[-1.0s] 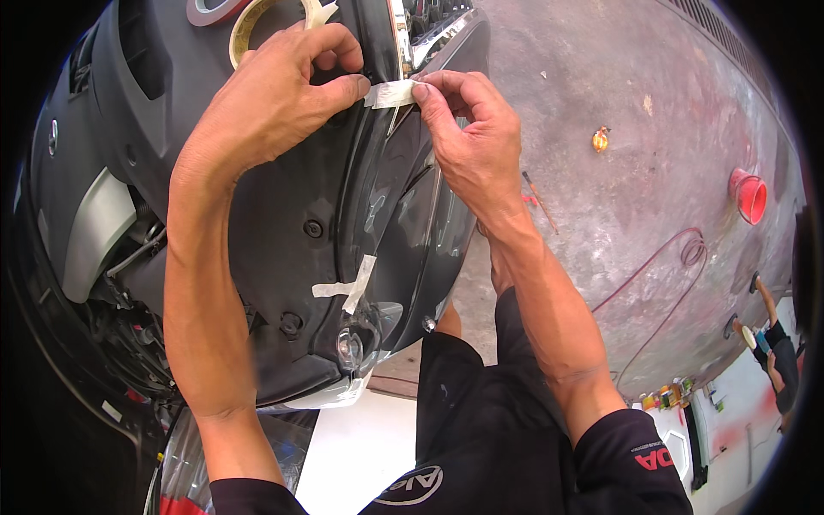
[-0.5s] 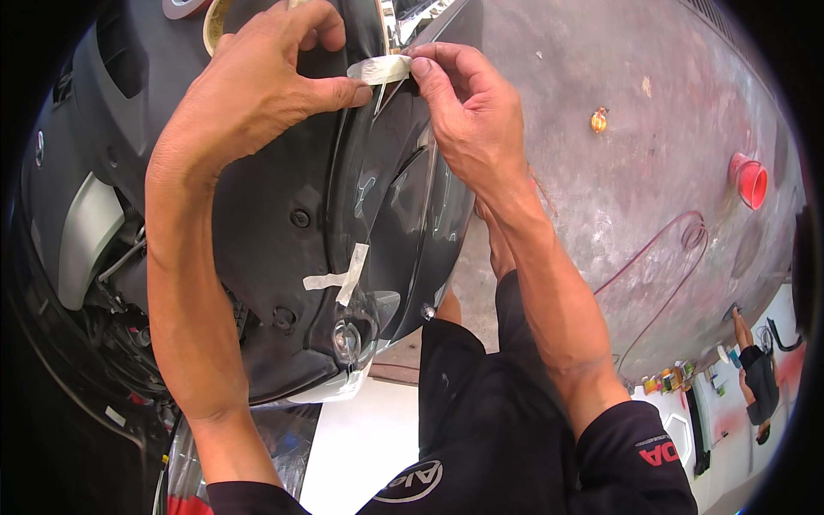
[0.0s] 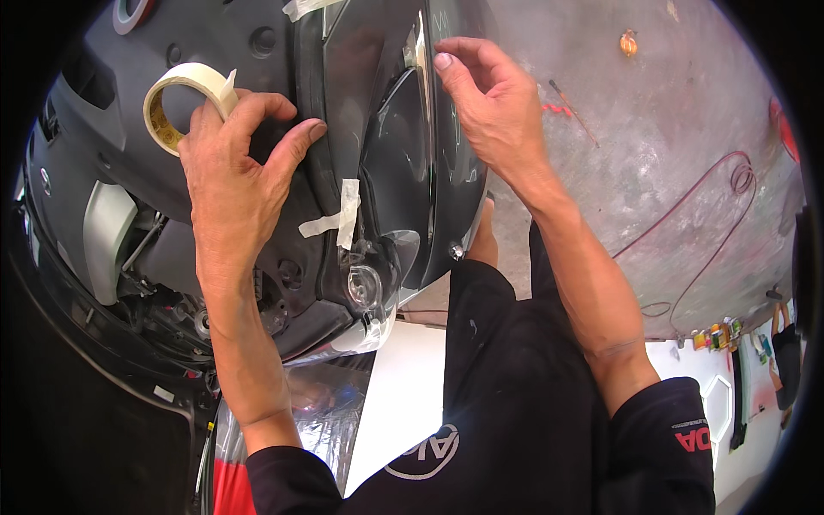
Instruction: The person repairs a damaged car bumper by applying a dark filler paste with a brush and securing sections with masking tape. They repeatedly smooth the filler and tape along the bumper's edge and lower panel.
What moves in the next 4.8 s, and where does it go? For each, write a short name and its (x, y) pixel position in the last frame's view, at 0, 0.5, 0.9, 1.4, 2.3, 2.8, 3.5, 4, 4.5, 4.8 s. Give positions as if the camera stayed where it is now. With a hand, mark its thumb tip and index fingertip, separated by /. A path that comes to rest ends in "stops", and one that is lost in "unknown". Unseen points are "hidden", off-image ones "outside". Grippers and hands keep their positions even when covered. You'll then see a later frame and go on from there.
roll of cream masking tape: (189, 109) (189, 114) (177, 107) (190, 72) (490, 340) (481, 374) (612, 304) (653, 264) (595, 4) outside
left hand: (319, 122)/(285, 111) (319, 128)/(275, 116) (308, 97)/(258, 99) (327, 36)/(279, 53) (555, 346)/(547, 343) (511, 372)/(506, 361) (648, 303)/(637, 282) (693, 240)/(678, 217) outside unknown
right hand: (442, 58)/(439, 51) (510, 99)/(503, 91) (512, 110)/(507, 102) (517, 106)/(512, 102) (657, 280)/(649, 276) (677, 295)/(672, 287) (729, 288)/(726, 281) unknown

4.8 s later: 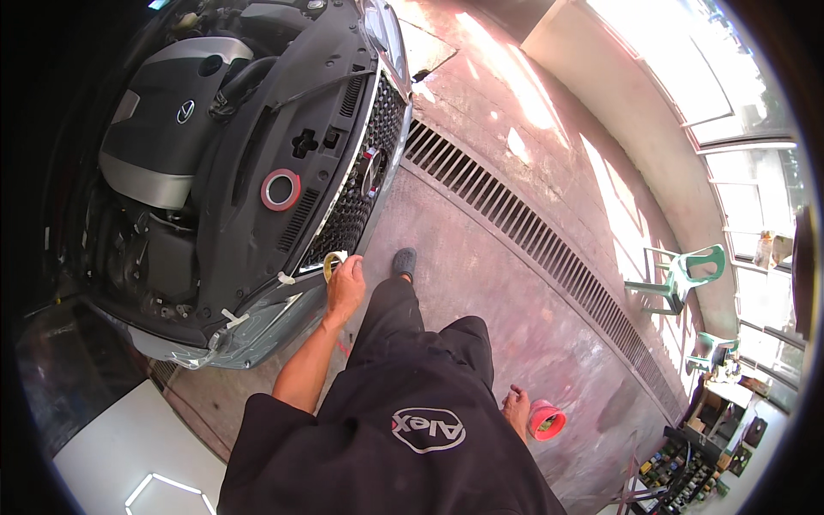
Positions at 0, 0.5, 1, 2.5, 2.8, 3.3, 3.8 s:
roll of cream masking tape: (335, 267) (363, 224) (432, 213) (458, 150) (454, 114) (361, 122) (364, 123)
left hand: (358, 264)/(359, 259) (383, 223)/(383, 214) (449, 207)/(447, 205) (459, 132)/(453, 133) (443, 96)/(442, 102) (357, 94)/(354, 107) (364, 95)/(355, 108)
right hand: (512, 390)/(511, 386) (547, 339)/(546, 337) (606, 235)/(603, 242) (486, 26)/(488, 28) (408, 11)/(407, 15) (354, 79)/(347, 84) (355, 84)/(351, 88)

